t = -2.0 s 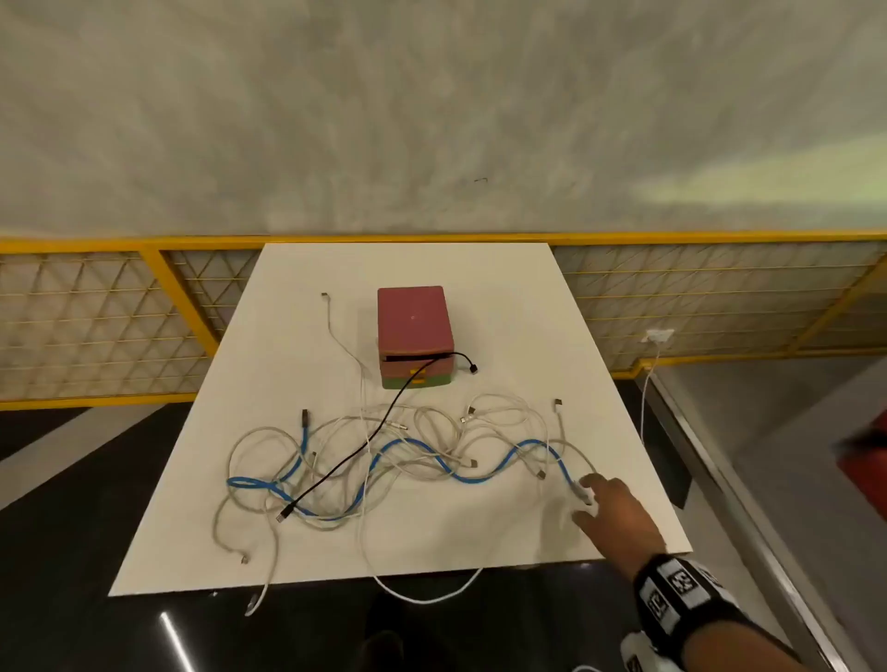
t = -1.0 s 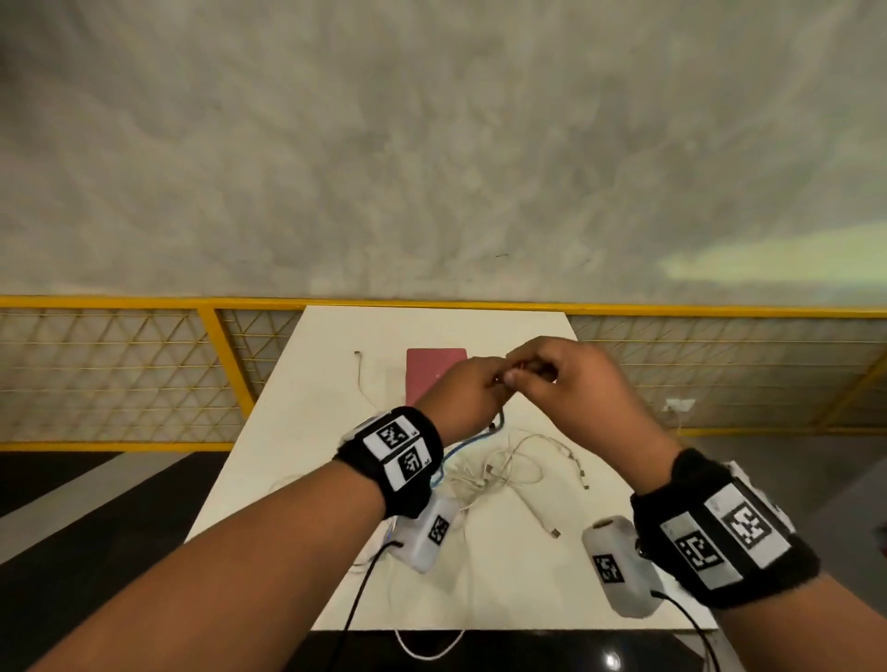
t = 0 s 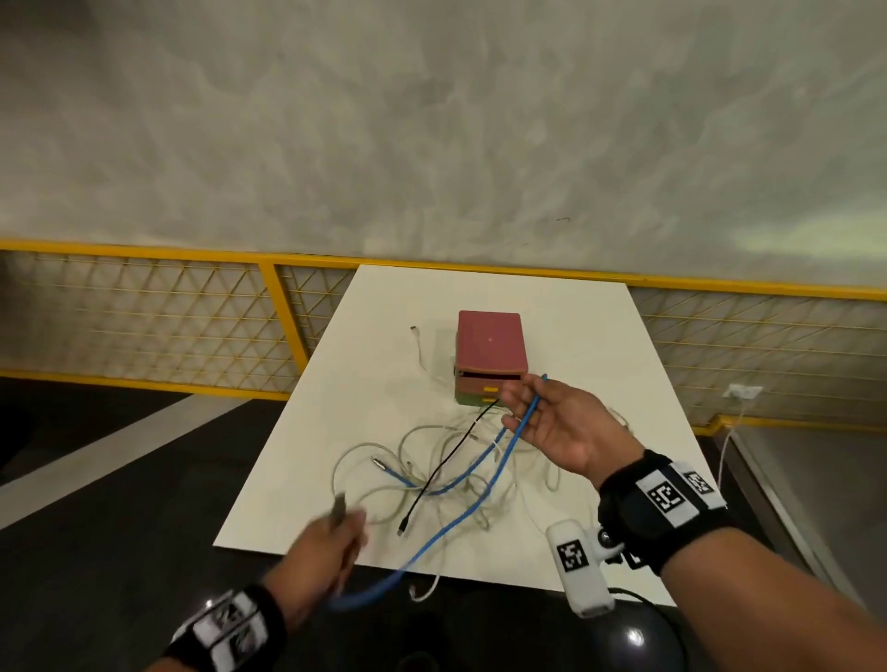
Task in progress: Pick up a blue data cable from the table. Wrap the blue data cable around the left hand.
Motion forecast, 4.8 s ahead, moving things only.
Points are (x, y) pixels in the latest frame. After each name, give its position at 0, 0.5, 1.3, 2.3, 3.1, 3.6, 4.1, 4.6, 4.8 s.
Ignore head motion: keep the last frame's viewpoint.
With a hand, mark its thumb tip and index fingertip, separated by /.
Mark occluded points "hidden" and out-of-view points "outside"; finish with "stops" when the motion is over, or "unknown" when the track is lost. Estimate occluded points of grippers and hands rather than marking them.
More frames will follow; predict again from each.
blue data cable: (478, 502) (511, 467) (470, 612) (385, 519) (443, 502) (441, 495) (428, 603) (443, 412) (433, 540)
white data cable: (432, 582) (432, 582) (432, 582) (427, 602) (449, 441) (443, 481) (451, 480) (472, 433) (495, 417)
left hand: (375, 512)/(365, 548) (525, 428)/(528, 437) (377, 450)/(381, 458) (401, 425)/(430, 437) (428, 381)/(475, 407) (444, 408)/(472, 442) (414, 490)/(415, 539) (479, 405)/(479, 410) (497, 439)/(487, 442)
right hand: (536, 383)/(524, 381) (521, 380)/(505, 388) (533, 463)/(525, 461) (448, 610)/(427, 589) (452, 469)/(481, 493) (463, 469)/(436, 525) (473, 415)/(472, 425) (478, 407)/(450, 409) (493, 393)/(474, 405)

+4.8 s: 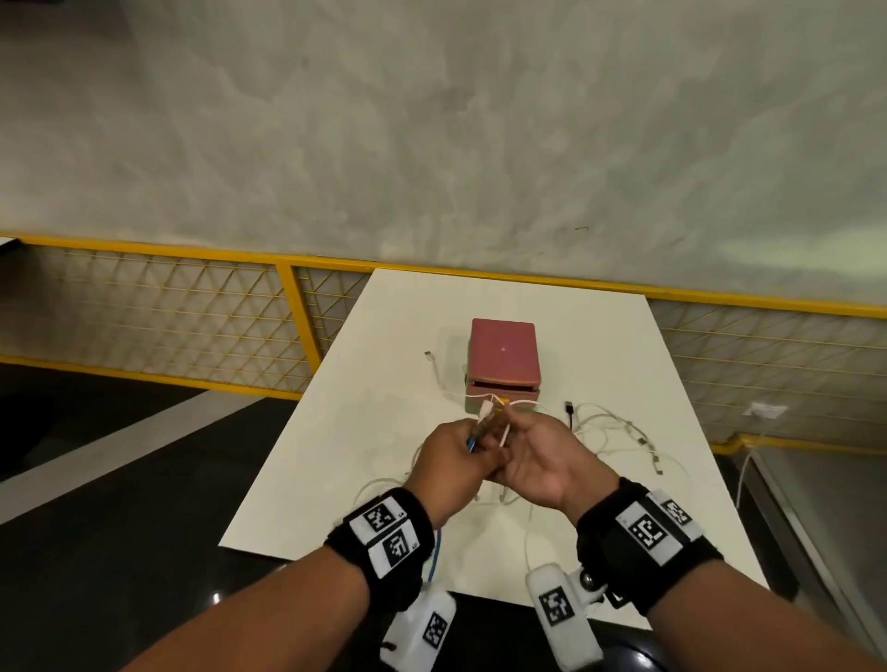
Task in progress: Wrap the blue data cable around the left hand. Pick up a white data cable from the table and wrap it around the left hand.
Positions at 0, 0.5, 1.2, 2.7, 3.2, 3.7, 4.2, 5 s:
blue data cable: (437, 554) (382, 608) (427, 594) (401, 506) (416, 486) (444, 491) (481, 497) (477, 471)
black data cable: (570, 416) (570, 416) (570, 416) (570, 416) (570, 416) (540, 424) (546, 408) (495, 444)
white data cable: (504, 432) (525, 488) (504, 504) (410, 478) (442, 404) (469, 394) (497, 388) (459, 362)
left hand: (505, 454)/(495, 457) (434, 501)/(408, 507) (465, 640)/(452, 618) (436, 417)/(460, 442) (458, 405)/(478, 432) (484, 400)/(505, 421) (513, 393)/(530, 413) (484, 371)/(505, 383)
right hand: (503, 407)/(483, 418) (516, 407)/(504, 406) (508, 429)/(498, 427) (566, 431)/(573, 442) (566, 445)/(572, 449) (572, 442)/(580, 439) (543, 443)/(558, 428) (533, 463)/(528, 492)

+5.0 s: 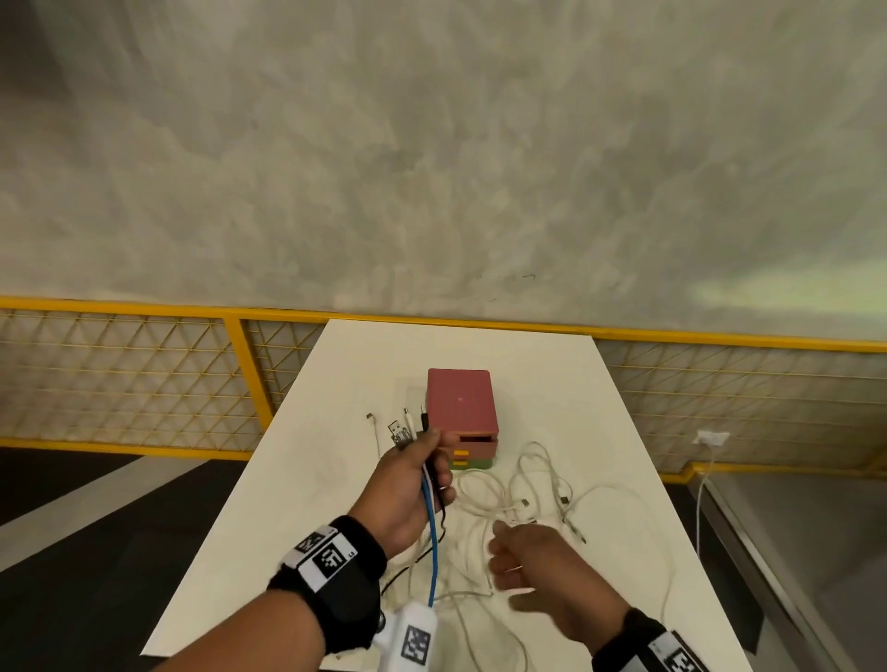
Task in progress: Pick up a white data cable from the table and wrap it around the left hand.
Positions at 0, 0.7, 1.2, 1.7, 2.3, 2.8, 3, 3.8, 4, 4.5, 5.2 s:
blue data cable: (434, 540) outside (404, 652) (401, 615) (407, 578) (476, 578) (475, 588) outside outside (407, 641) outside
black data cable: (438, 533) (472, 606) (424, 652) (422, 626) (441, 612) (522, 602) (531, 616) (478, 645) (466, 652) (438, 668) outside
white data cable: (410, 424) (413, 558) outside hidden hidden outside outside hidden hidden hidden hidden
white data cable: hidden hidden (547, 478) (547, 478) (536, 461) (533, 459) (519, 457) (450, 558) (456, 593) (471, 544) (468, 566)
left hand: (437, 431)/(459, 443) (392, 588)/(373, 631) (412, 502)/(431, 507) (407, 495)/(441, 509) (440, 438)/(461, 442) (532, 401)/(557, 418) (522, 405)/(543, 424) outside (334, 609)/(322, 656) (479, 501)/(475, 505) (437, 536)/(421, 534)
right hand: (492, 524)/(489, 556) (488, 475)/(470, 478) outside/(426, 662) (564, 548)/(569, 537) (556, 481)/(554, 487) (536, 367)/(536, 374) (522, 376)/(520, 376) (518, 409)/(506, 414) (518, 422)/(507, 419) (483, 435)/(451, 452) (471, 478)/(454, 479)

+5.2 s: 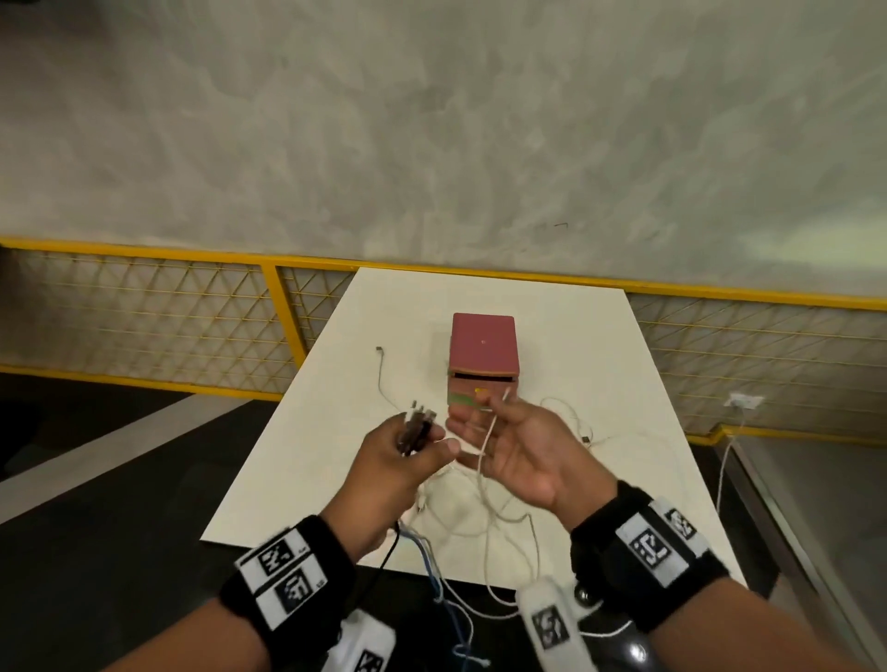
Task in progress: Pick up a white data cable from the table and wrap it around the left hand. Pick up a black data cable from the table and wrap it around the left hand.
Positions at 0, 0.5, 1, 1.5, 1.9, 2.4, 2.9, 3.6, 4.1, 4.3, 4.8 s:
blue data cable: (432, 575) (398, 642) (358, 530) (336, 491) (348, 468) (437, 479) (456, 477) (475, 571) (344, 644) (407, 626) (438, 570)
black data cable: (391, 550) (370, 542) (350, 534) (345, 497) (398, 492) (448, 487) (471, 510) (491, 559) (411, 567) (441, 494) (451, 507)
white data cable: (482, 478) (496, 488) (389, 579) (351, 489) (360, 466) (452, 482) (470, 472) hidden hidden hidden hidden
white data cable: (384, 392) (384, 392) (384, 392) (384, 392) (391, 385) (440, 391) (511, 500) outside (564, 622) (600, 666) (650, 593)
left hand: (453, 445)/(439, 442) (471, 566)/(463, 549) (366, 415)/(381, 414) (346, 394)/(379, 432) (370, 404)/(402, 430) (422, 396)/(458, 420) (470, 370)/(489, 385) (513, 435)/(535, 457) (438, 595)/(423, 636) (463, 497)/(468, 523) (528, 612)/(524, 601)
right hand: (487, 399)/(472, 399) (514, 406)/(498, 400) (427, 567)/(419, 550) (431, 451)/(439, 447) (432, 444)/(426, 437) (479, 475)/(460, 471) (766, 592)/(722, 593) (528, 497)/(498, 537) (588, 480)/(582, 485) (562, 477)/(547, 482) (565, 509)/(556, 515)

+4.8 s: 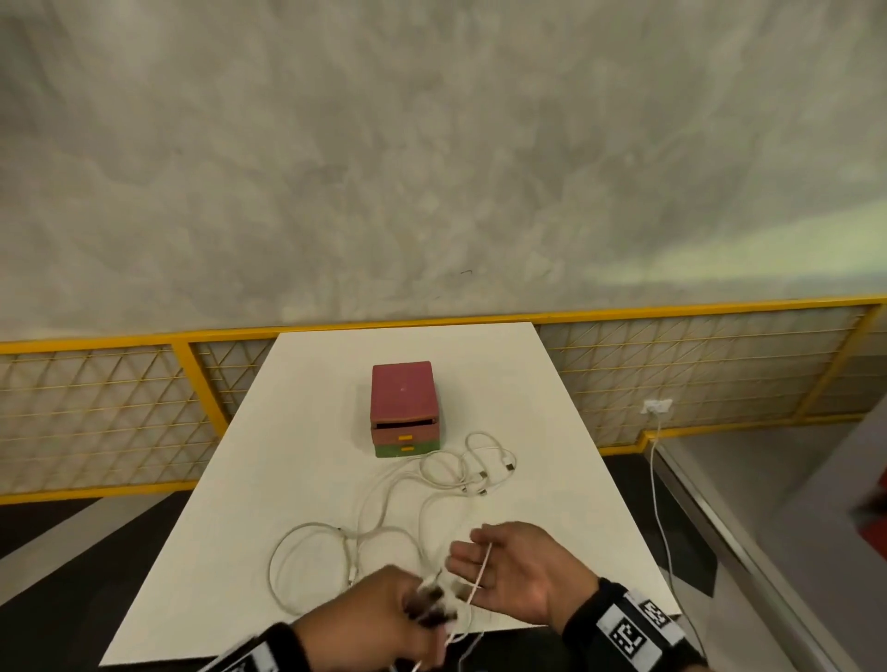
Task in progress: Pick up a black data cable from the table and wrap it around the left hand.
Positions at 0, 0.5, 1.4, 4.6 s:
blue data cable: (345, 625) (366, 549) (353, 501) hidden
black data cable: (355, 557) (358, 569) (360, 510) hidden
white data cable: hidden (302, 415) (341, 391) hidden
white data cable: hidden (374, 549) (365, 471) hidden
white data cable: (475, 582) (325, 520) (339, 402) hidden
white data cable: (423, 520) (423, 520) (425, 468) (426, 497)
left hand: (444, 648)/(439, 637) (338, 408)/(376, 424) (372, 394)/(397, 408) (389, 544)/(372, 545)
right hand: (478, 537)/(470, 545) (452, 615)/(475, 635) (478, 496)/(479, 500) (438, 422)/(427, 423)

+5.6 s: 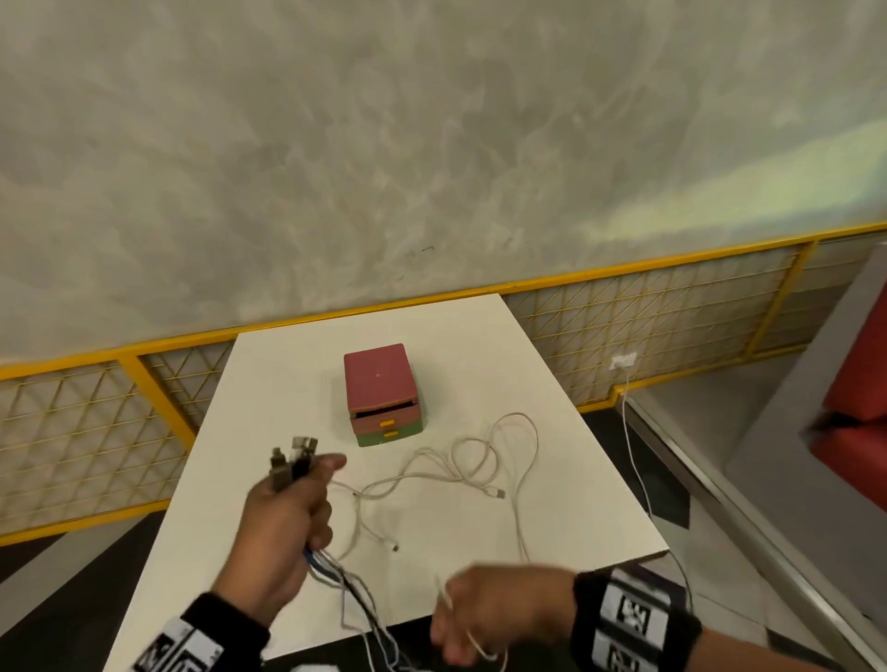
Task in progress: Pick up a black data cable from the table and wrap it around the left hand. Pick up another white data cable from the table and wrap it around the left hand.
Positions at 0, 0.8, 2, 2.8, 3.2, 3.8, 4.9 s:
blue data cable: (333, 579) (313, 514) (379, 474) (329, 551) (300, 596) (345, 582) (358, 577)
black data cable: (360, 603) (334, 538) (387, 506) (286, 546) (308, 579) (352, 576) (362, 569)
white data cable: (464, 623) (345, 543) hidden hidden hidden hidden hidden
white data cable: (443, 475) (443, 475) (435, 486) (378, 475) (383, 441) (374, 472) (371, 504)
left hand: (326, 469)/(342, 464) (315, 418)/(347, 427) (389, 350)/(404, 359) (325, 542)/(321, 578) (342, 440)/(343, 446) (376, 462)/(375, 446) (399, 451)/(396, 454)
right hand: (450, 627)/(444, 639) (507, 535)/(493, 515) (417, 374)/(414, 389) (415, 372)/(394, 370) (368, 427)/(358, 430) (357, 417)/(340, 447) (374, 401)/(353, 409)

